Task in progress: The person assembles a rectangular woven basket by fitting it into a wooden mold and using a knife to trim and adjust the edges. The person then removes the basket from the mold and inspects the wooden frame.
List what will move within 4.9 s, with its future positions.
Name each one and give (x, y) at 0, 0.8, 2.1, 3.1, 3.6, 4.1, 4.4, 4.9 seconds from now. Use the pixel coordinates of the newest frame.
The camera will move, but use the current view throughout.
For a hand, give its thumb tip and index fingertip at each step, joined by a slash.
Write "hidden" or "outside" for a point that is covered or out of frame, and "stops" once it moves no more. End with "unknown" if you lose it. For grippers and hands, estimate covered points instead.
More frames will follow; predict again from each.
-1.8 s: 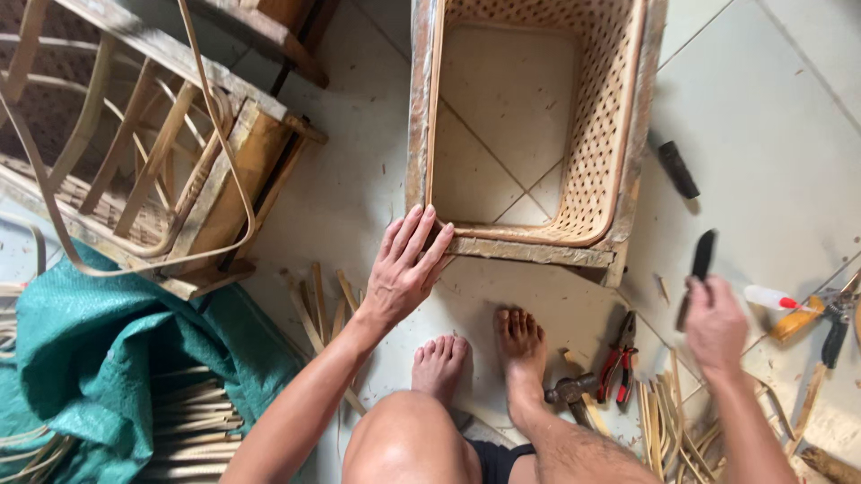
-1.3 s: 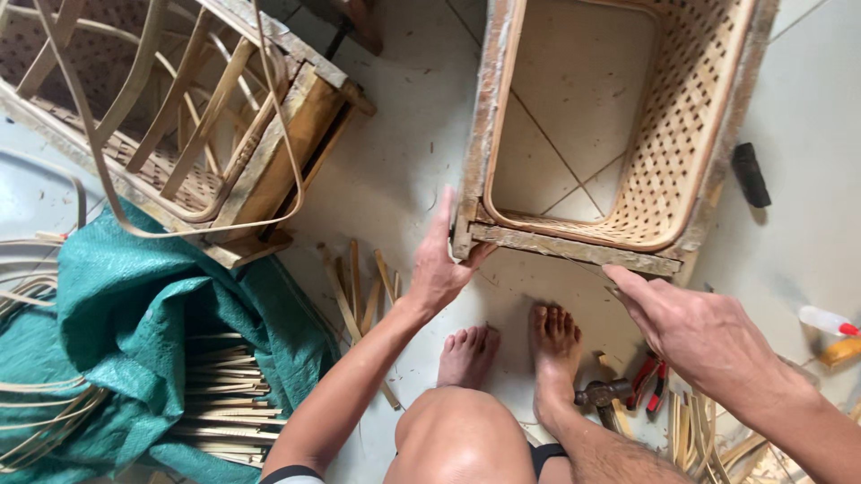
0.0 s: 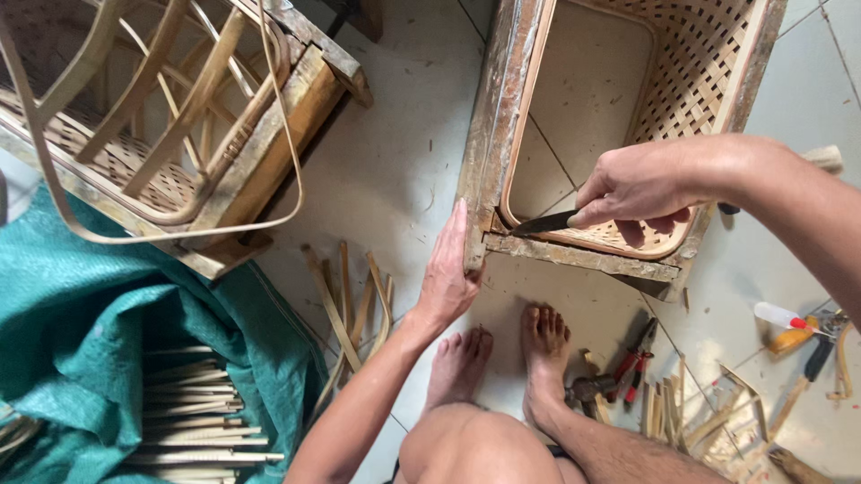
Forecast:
long knife with wooden handle: (605, 212) (784, 318) (727, 310) (751, 303) (693, 65) outside outside (811, 250)
left hand: (485, 256)/(461, 197) (549, 243)/(548, 212) (541, 235)/(526, 220) (517, 235)/(490, 172) (521, 228)/(490, 177) (520, 238)/(507, 182) (506, 263)/(496, 177) (477, 241)/(459, 187)
right hand: (580, 219)/(598, 224) (728, 301)/(727, 297) (703, 266)/(689, 252) (718, 285)/(721, 239) (637, 72)/(600, 52) (577, 51)/(586, 23) (528, 71)/(553, 43) (794, 252)/(804, 251)

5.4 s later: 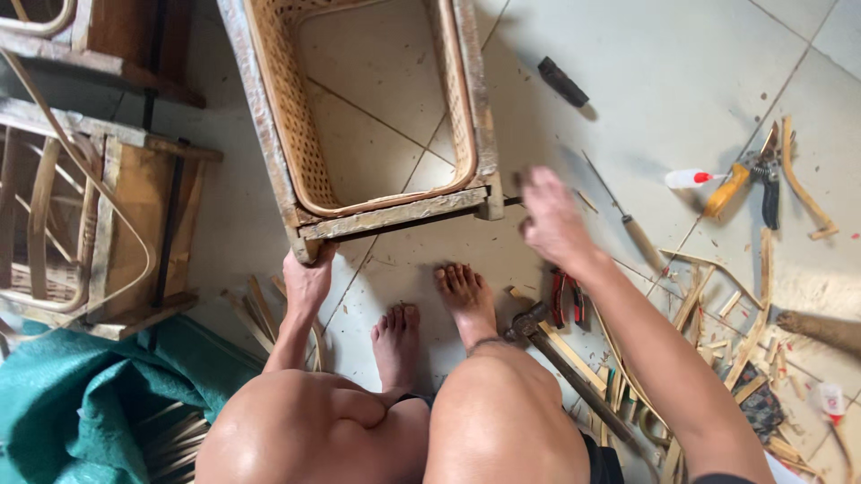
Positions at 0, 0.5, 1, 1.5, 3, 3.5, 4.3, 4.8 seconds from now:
rectangular woven basket: (370, 94) (370, 94) (370, 94) (370, 94) (338, 71) (364, 34) outside outside
wooden mold frame: (370, 114) (365, 107) (382, 108) (363, 96) (354, 104) stops
left hand: (333, 242)/(323, 238) (327, 241)/(312, 227) (315, 250)/(290, 224) (311, 255)/(277, 228) (334, 213)/(308, 219) (231, 139)/(228, 130) (212, 131)/(174, 93) (230, 124)/(193, 76)
right hand: (537, 220)/(526, 176) (473, 228)/(501, 175) (492, 219)/(506, 210) (389, 223)/(383, 194) (423, 110)/(459, 60) (445, 81)/(448, 42) outside outside

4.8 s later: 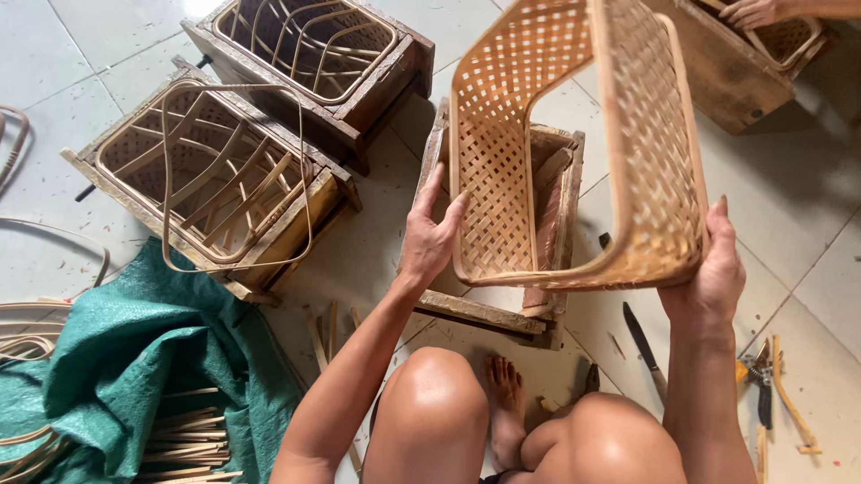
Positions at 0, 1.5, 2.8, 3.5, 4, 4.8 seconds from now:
rectangular woven basket: (579, 148) (616, 199) (619, 128) (529, 33) (503, 35) (503, 35)
wooden mold frame: (500, 229) (500, 229) (500, 229) (500, 229) (500, 229) (483, 231)
wooden mold end panel: (545, 145) (545, 145) (545, 145) (545, 145) (545, 145) (498, 139)
left hand: (463, 203)/(445, 171) (446, 132)/(452, 124) (519, 196)/(517, 180) (474, 48)/(452, 39) (436, 79)/(430, 73) (410, 319)/(391, 280)
right hand: (728, 209)/(692, 190) (715, 246)/(680, 237) (698, 211)/(672, 204) (554, 248)/(558, 235) (574, 250)/(586, 243) (527, 362)/(543, 348)

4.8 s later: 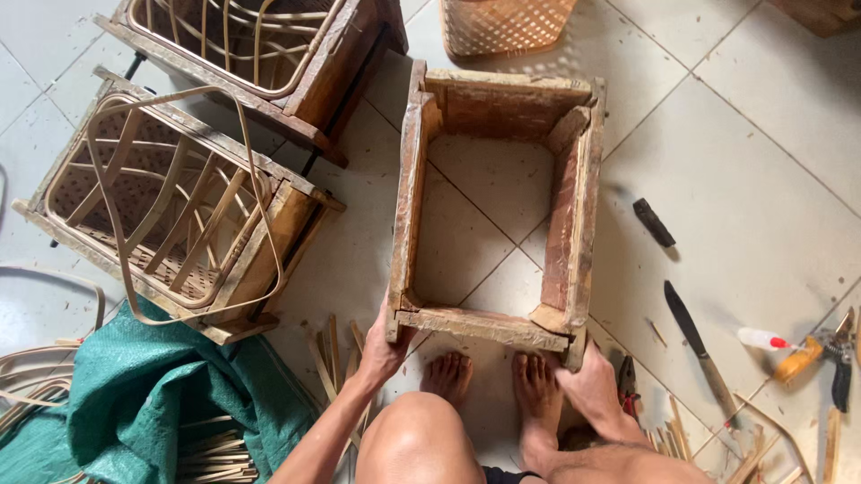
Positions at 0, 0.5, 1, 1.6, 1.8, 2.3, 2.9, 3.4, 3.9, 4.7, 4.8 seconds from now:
wooden mold frame: (495, 215) (502, 220) (517, 228) (508, 208) (508, 208) (502, 212) (495, 213) (502, 214) (501, 215) (512, 214) (513, 209)
wooden mold end panel: (506, 105) (504, 128) (504, 118) (503, 106) (503, 106) (511, 80) (500, 77) (512, 85) (518, 85) (503, 98) (503, 91)
left hand: (418, 326)/(394, 284) (430, 332)/(415, 308) (427, 324)/(406, 296) (352, 261)/(345, 245) (347, 167)/(339, 154) (453, 114)/(439, 70) (386, 51)/(394, 53) (459, 120)/(436, 101) (464, 122)/(444, 106) (410, 72)/(418, 83) (408, 65)/(415, 65)
right hand: (550, 360)/(569, 341) (574, 356)/(591, 344) (590, 364)/(601, 352) (606, 357)/(615, 310) (631, 234)/(646, 208) (557, 211)/(574, 204) (558, 199)/(573, 190) (562, 180)/(580, 161) (558, 176)/(581, 166) (444, 145)/(445, 142) (443, 147)/(443, 145)

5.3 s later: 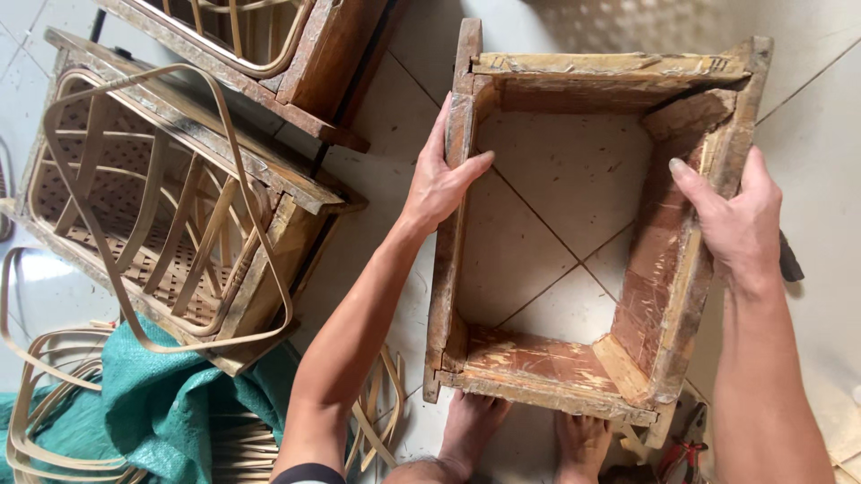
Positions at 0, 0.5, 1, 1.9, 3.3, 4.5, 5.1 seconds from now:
wooden mold frame: (581, 229) (578, 230) (584, 238) (569, 236) stops
wooden mold end panel: (603, 81) (605, 79) (594, 84) (615, 66) (754, 308) (791, 347) outside
small bamboo strip: hidden hidden hidden hidden (482, 104) (584, 191) (461, 229)
left hand: (490, 161)/(454, 94) (475, 167)/(448, 97) (474, 169)/(441, 98) (466, 164)/(427, 101) (475, 93)/(493, 88) (582, 208)/(613, 201) (337, 268)/(349, 257)
right hand: (678, 168)/(702, 150) (682, 170)/(703, 164) (690, 177)/(763, 132) (590, 61)/(586, 47) (586, 409)/(580, 389) (811, 354)/(852, 352) outside

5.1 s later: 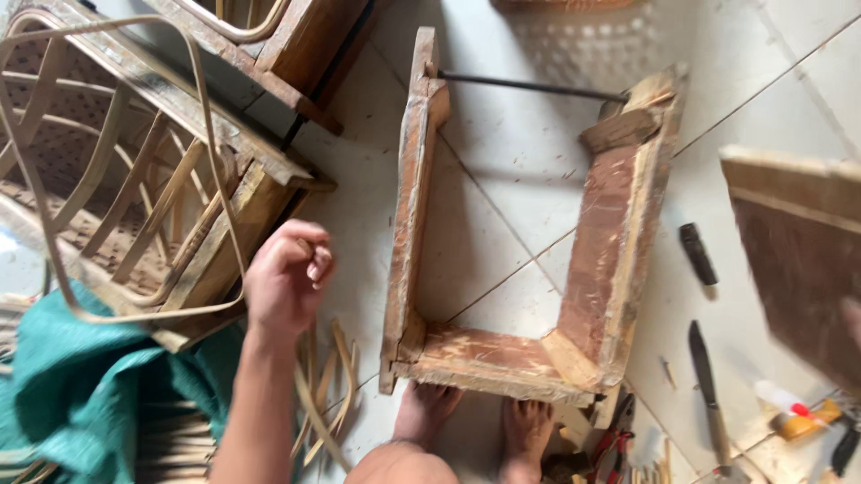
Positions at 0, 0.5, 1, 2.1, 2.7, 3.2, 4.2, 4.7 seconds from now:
wooden mold frame: (525, 235) (525, 235) (528, 237) (511, 228) (509, 223) (516, 226) (511, 233) (495, 216)
wooden mold end panel: (800, 255) (588, 33) (580, 38) (548, 93) (548, 91) (546, 97) hidden hidden
small bamboo strip: (425, 223) (340, 245) stops
left hand: (305, 244)/(319, 234) (436, 129)/(380, 71) (437, 125)/(399, 40) (486, 116)/(474, 28) (501, 107)/(471, 62) (380, 345)/(367, 299) (419, 379)/(398, 326) (411, 342)/(407, 319)
right hand: (788, 304)/(818, 290) (634, 49)/outside (561, 47)/(559, 8) (608, 171)/(627, 152) (609, 168)/(638, 140) (628, 330)/(625, 307) (565, 410)/(581, 384) (582, 408)/(573, 382)

